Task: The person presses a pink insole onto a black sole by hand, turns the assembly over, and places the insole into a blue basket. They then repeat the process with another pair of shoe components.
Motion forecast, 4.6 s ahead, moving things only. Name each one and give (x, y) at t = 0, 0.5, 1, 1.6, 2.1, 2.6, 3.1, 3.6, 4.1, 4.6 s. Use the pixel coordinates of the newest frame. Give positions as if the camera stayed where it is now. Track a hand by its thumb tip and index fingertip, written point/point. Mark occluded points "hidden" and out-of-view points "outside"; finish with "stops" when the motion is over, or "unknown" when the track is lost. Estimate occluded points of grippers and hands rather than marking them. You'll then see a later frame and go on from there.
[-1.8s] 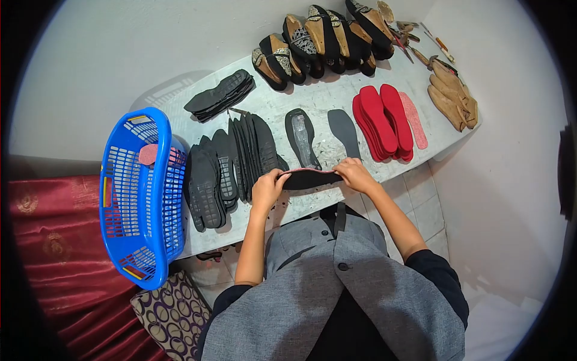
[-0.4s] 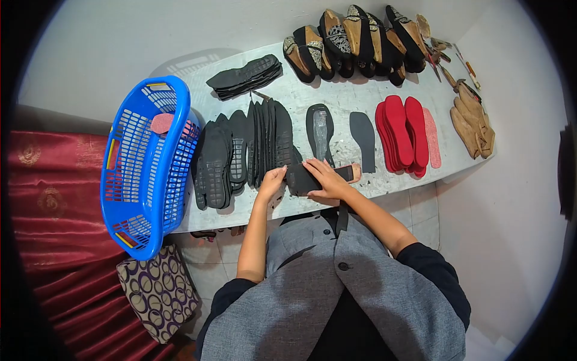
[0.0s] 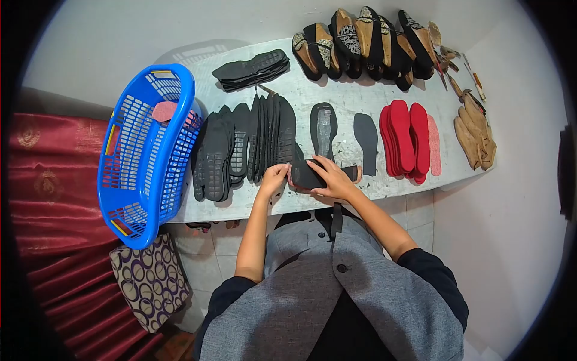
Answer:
pink insole joined to black sole: (320, 176) (318, 176) (319, 176) (318, 175) (321, 175) (325, 176) (323, 175) (316, 173) (308, 155) (311, 159)
left hand: (288, 165)/(293, 169) (286, 164)/(292, 168) (293, 169)/(293, 167) (294, 166)/(292, 167) (296, 165)/(292, 168) (297, 165)/(293, 167) (294, 166)/(293, 166) (296, 167)/(296, 165) (303, 160)/(302, 150) (307, 165)/(304, 154)
right hand: (316, 191)/(309, 162) (312, 192)/(304, 164) (307, 191)/(304, 163) (308, 192)/(313, 163) (319, 190)/(325, 163) (337, 175)/(345, 155) (340, 167)/(344, 152) (321, 167)/(320, 162) (320, 144)/(315, 142) (313, 131)/(307, 124)

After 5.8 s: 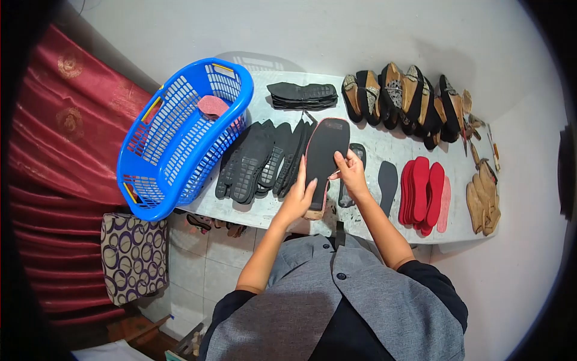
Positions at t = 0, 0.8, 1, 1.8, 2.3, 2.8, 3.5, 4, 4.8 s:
pink insole joined to black sole: (325, 162) (297, 132) (285, 123) (185, 102) (205, 105) (215, 105) stops
left hand: (315, 182)/(304, 156) (282, 161)/(291, 140) (275, 151)/(287, 128) (198, 109)/(176, 105) (210, 110)/(192, 107) (225, 112)/(206, 109) (226, 113)/(208, 108) (226, 115)/(205, 114) (227, 113)/(205, 116)
right hand: (336, 153)/(330, 148) (309, 134)/(309, 132) (293, 130)/(295, 125) (220, 130)/(216, 112) (222, 135)/(219, 118) (232, 139)/(228, 125) (231, 138)/(226, 123) unknown

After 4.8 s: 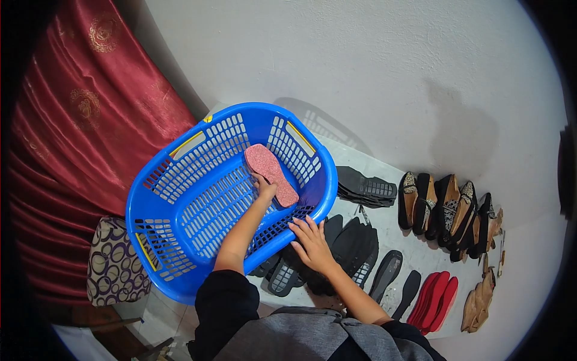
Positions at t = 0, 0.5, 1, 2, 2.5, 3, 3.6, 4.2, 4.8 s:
pink speckled insole: (450, 310) (450, 310) (450, 310) (450, 310) (450, 310) (450, 310) (451, 308) (457, 317) (430, 311)
left hand: (279, 181)/(251, 173) (278, 155)/(241, 161) (269, 158)/(240, 164) (326, 148)/(287, 128) (424, 302)/(444, 284) (414, 339)/(439, 331) (415, 338)/(438, 330) (418, 310)/(431, 293) (405, 286)/(415, 266)
right hand: (294, 243)/(291, 225) (289, 238)/(287, 219) (287, 238)/(286, 217) (335, 261)/(341, 240) (420, 317)/(435, 308) (430, 340)/(439, 338) (434, 322)/(443, 319) (448, 328)/(451, 316) (416, 328)/(423, 312)

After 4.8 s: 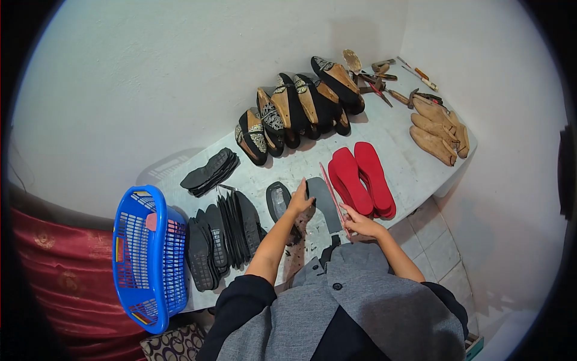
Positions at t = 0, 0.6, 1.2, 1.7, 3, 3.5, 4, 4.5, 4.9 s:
pink speckled insole: (334, 200) (336, 203) (312, 210) (296, 220) (298, 223) (284, 225) (247, 241) (235, 250) (238, 250)
flat black sole: (323, 202) (323, 204) (298, 218) (298, 231) hidden hidden hidden hidden hidden
left hand: (313, 199)/(301, 177) (314, 192)/(303, 176) (278, 212)/(274, 206) (265, 221)/(271, 217) (271, 221)/(272, 218) (257, 224)/(257, 218) (219, 243)/(219, 237) (206, 255)/(208, 248) (217, 254)/(217, 248)
right hand: (344, 225)/(340, 205) (345, 227)/(344, 208) (337, 235)/(329, 214) (328, 236)/(316, 220) (328, 239)/(320, 222) (313, 241)/(308, 218) (277, 254)/(274, 234) (265, 245)/(265, 245) (265, 245)/(267, 244)

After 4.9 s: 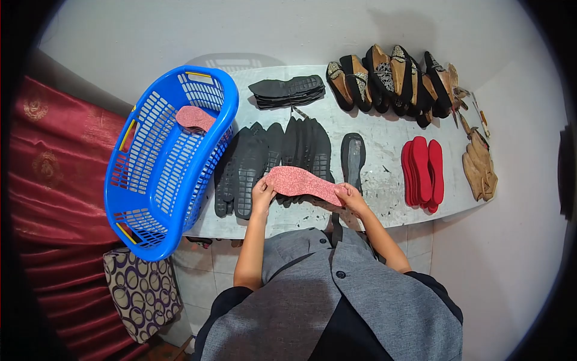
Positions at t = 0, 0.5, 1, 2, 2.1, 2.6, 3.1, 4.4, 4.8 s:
pink speckled insole: (304, 184) (303, 184) (301, 184) (302, 201) stops
left hand: (273, 180)/(273, 174) (278, 182)/(279, 178) (277, 180)/(278, 173) (261, 179)/(268, 179) stops
right hand: (335, 190)/(334, 189) (335, 192)/(334, 193) (331, 201)/(333, 200) (337, 190)/(338, 180) (335, 190)/(339, 176) (333, 187)/(335, 173) (332, 187)/(334, 173) (325, 191)/(326, 170) (327, 190)/(327, 170)

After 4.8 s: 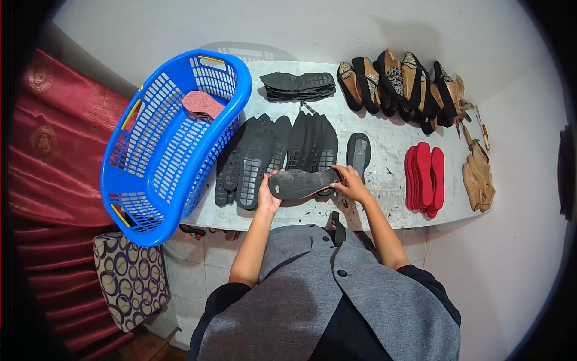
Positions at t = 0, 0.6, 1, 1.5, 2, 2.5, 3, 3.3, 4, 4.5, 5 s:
pink speckled insole: (308, 196) (341, 174) (342, 172) (342, 172) (292, 162) (299, 143) (302, 137) (305, 135) (311, 136) (325, 139) (339, 138)
flat black sole: (303, 184) (299, 183) (300, 184) (301, 184) (295, 180) (294, 174) (300, 175) (298, 173) (298, 163) (308, 165) (318, 168)
left hand: (264, 173)/(276, 171) (276, 176)/(279, 170) (276, 176)/(279, 170) (277, 176)/(279, 171) (279, 169)/(271, 155) (292, 177)/(283, 163) (303, 180)/(293, 163) (298, 175)/(287, 159) (295, 165)/(284, 150) (305, 169)/(297, 154) (284, 142)/(276, 121)

